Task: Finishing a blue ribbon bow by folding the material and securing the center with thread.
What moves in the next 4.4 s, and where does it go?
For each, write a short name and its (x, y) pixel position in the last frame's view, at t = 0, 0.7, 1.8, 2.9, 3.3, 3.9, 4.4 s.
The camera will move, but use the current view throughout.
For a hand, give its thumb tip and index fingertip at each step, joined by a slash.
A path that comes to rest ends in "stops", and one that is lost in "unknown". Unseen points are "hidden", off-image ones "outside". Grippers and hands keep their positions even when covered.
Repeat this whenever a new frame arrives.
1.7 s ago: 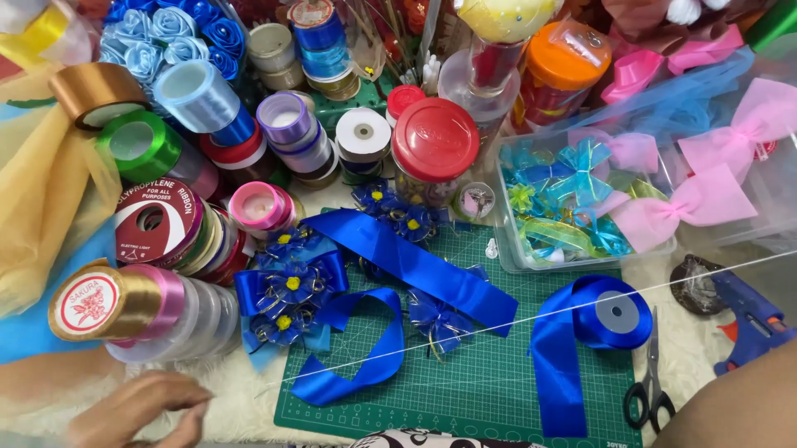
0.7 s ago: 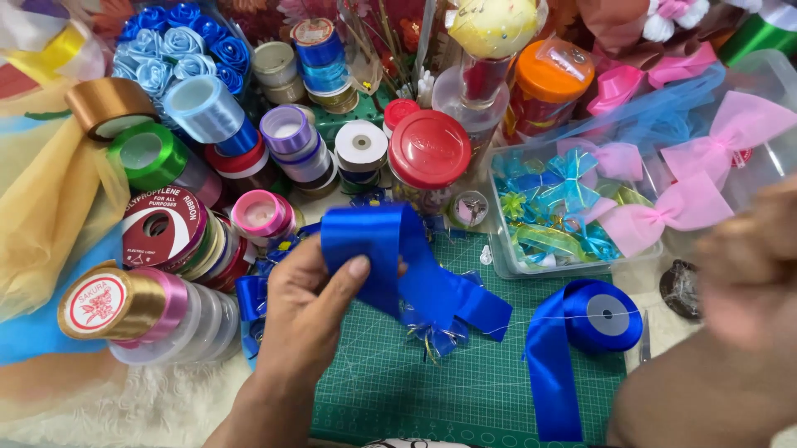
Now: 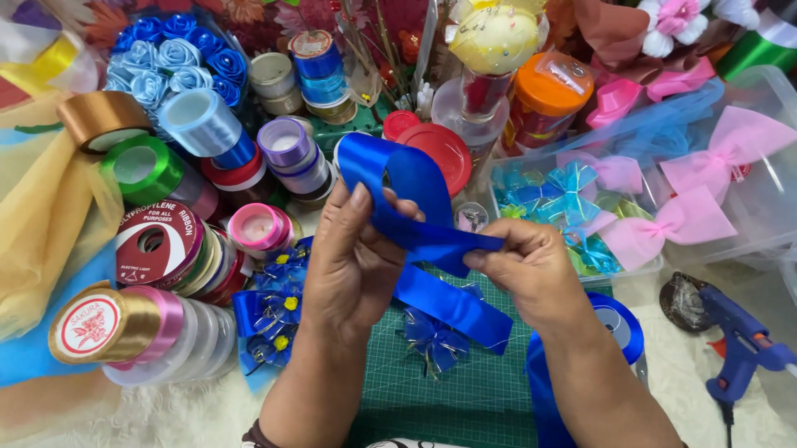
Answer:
blue satin ribbon strip: (405, 205) (427, 262) (467, 330) (457, 296) (517, 231) (471, 233) (486, 233)
needle with white thread: (498, 345) (563, 325) hidden hidden hidden (502, 264) hidden
left hand: (364, 189)/(371, 183) (281, 183)/(306, 193) (513, 334)/(515, 322) (479, 249)/(485, 169) (488, 227)/(479, 265) (464, 218)/(460, 246) (478, 223)/(473, 258)
right hand: (468, 258)/(476, 256) (581, 243)/(564, 222) (509, 309)/(491, 287) (466, 285)/(501, 285) (543, 218)/(547, 222) (508, 275)/(524, 270) (501, 231)/(515, 239)

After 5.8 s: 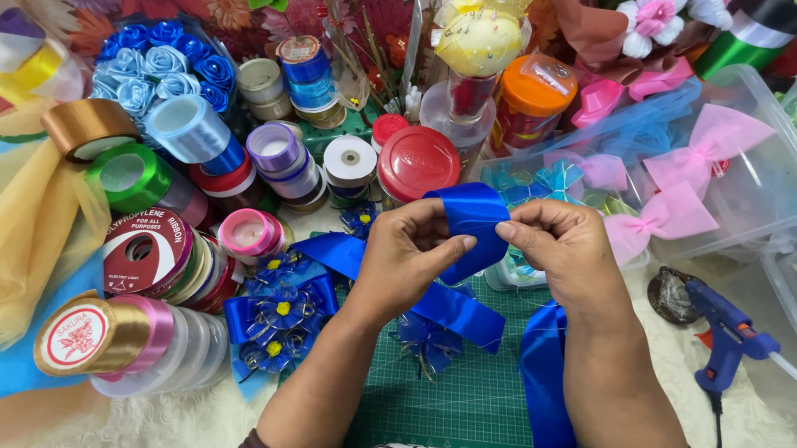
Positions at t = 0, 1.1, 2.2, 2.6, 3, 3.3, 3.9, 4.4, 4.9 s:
blue satin ribbon strip: (473, 229) (507, 234) (495, 216) (487, 214) (479, 212) (482, 214) (481, 215) stops
left hand: (476, 242)/(478, 210) (478, 239)/(477, 197) (462, 220)/(491, 208) (498, 223)/(495, 217) (487, 213)/(491, 205) (486, 217)/(492, 196) (483, 220)/(492, 197) (477, 223)/(486, 196) (468, 223)/(479, 198)
right hand: (499, 225)/(499, 224) (547, 232)/(539, 229) (510, 209)/(514, 217) (502, 215)/(507, 227) (506, 213)/(508, 203) (507, 216)/(505, 208) (503, 217)/(505, 214) (503, 218)/(494, 208) (499, 218)/(498, 218)

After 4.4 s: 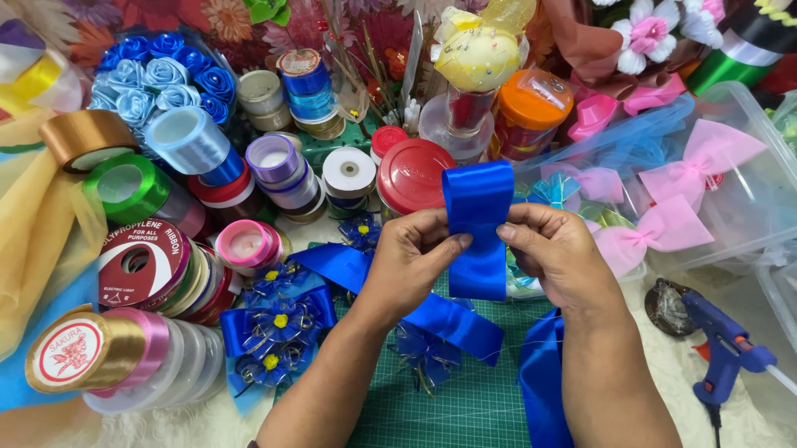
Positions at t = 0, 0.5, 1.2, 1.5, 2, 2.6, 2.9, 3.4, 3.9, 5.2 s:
blue satin ribbon strip: (478, 230) (473, 230) (479, 224) (481, 225) (481, 229) (475, 230) (472, 231) (446, 222) (452, 233) (465, 243)
needle with white thread: hidden hidden hidden hidden hidden hidden hidden (493, 240) (483, 259) (477, 255)
left hand: (476, 236)/(485, 210) (467, 236)/(478, 211) (470, 236)/(467, 203) (472, 237)/(472, 208) (472, 237)/(474, 209) (485, 234)/(482, 215) (476, 232)/(476, 214) (451, 222)/(452, 201) (467, 237)/(466, 212) (460, 250)/(469, 223)
right hand: (501, 230)/(492, 220) (497, 231)/(496, 230) (502, 223)/(503, 223) (504, 225)/(506, 225) (493, 230)/(496, 228) (488, 231)/(492, 230) (482, 234)/(488, 233) (519, 225)/(495, 226) (486, 263)/(477, 232) (481, 261)/(472, 241)

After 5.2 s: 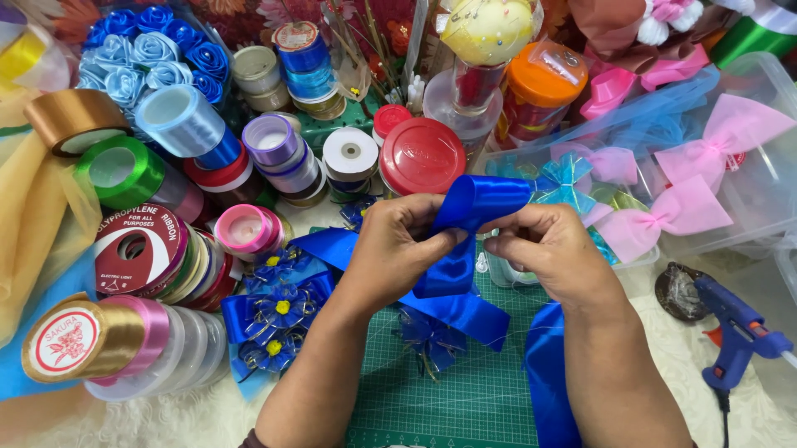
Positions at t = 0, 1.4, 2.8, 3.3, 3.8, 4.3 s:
blue satin ribbon strip: (471, 229) (471, 225) (514, 217) (515, 221) (486, 230) (477, 241)
left hand: (466, 237)/(475, 208) (462, 226)/(471, 193) (465, 219)/(496, 200) (473, 224)/(499, 197) (472, 232)/(490, 198) (474, 245)/(481, 199)
right hand: (487, 248)/(478, 227) (486, 245)/(487, 233) (491, 231)/(503, 238) (494, 229)/(501, 229) (482, 240)/(489, 235) (487, 259)/(487, 245)

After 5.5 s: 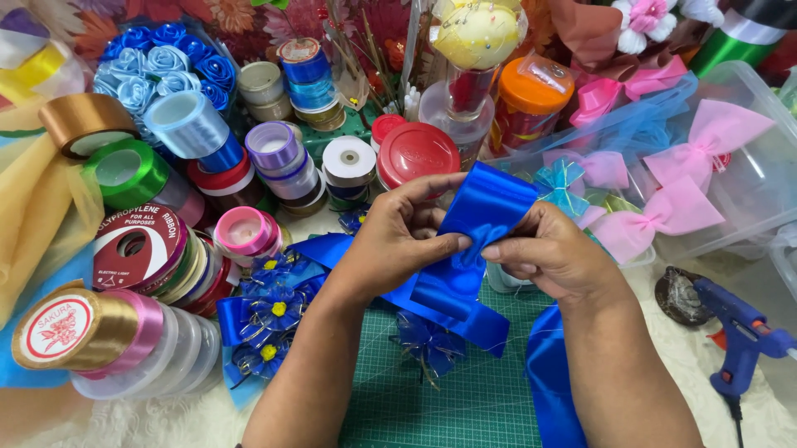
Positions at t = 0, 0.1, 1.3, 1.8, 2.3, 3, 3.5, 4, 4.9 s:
blue satin ribbon strip: (473, 239) (475, 237) (478, 214) (469, 217) (478, 221) (482, 217) (483, 215) (491, 219) (481, 222)
needle with white thread: (474, 251) (476, 250) (479, 227) stops
left hand: (468, 243)/(467, 176) (466, 242)/(465, 175) (468, 226)/(462, 154) (454, 221)/(441, 147) (466, 227)/(450, 152) (468, 222)/(447, 143) (473, 223)/(444, 135) (475, 227)/(463, 149) (463, 223)/(443, 144)
right hand: (485, 256)/(480, 243) (486, 254)/(485, 243) (477, 236)/(483, 227) (485, 239)/(485, 227) (487, 243)/(486, 227) (495, 238)/(485, 221) (495, 234)/(487, 225) (489, 234)/(483, 227) (491, 238)/(498, 240)

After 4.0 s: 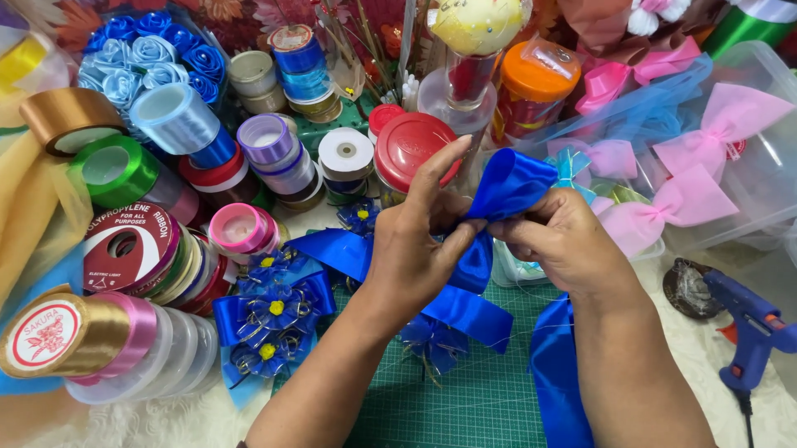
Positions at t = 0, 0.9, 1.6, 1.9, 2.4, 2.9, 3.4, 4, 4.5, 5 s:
needle with white thread: (485, 225) (483, 228) (483, 225) (485, 222) (489, 212) (488, 215) (487, 218) (486, 214) (497, 212) (492, 208)
left hand: (476, 223)/(462, 142) (464, 219)/(442, 135) (469, 217)/(445, 138) (467, 214)/(437, 130) (474, 217)/(452, 135) (473, 210)/(434, 128) (469, 210)/(435, 133) (471, 212)/(431, 125) (479, 216)/(447, 145) (473, 207)/(436, 137)
right hand: (491, 229)/(485, 222) (494, 233)/(501, 235) (495, 231)/(506, 234) (496, 228)/(501, 228) (492, 223)/(499, 219) (493, 223)/(487, 213) (495, 230)/(492, 220) (494, 225)/(504, 226) (493, 220)/(507, 226) (493, 220)/(517, 229)

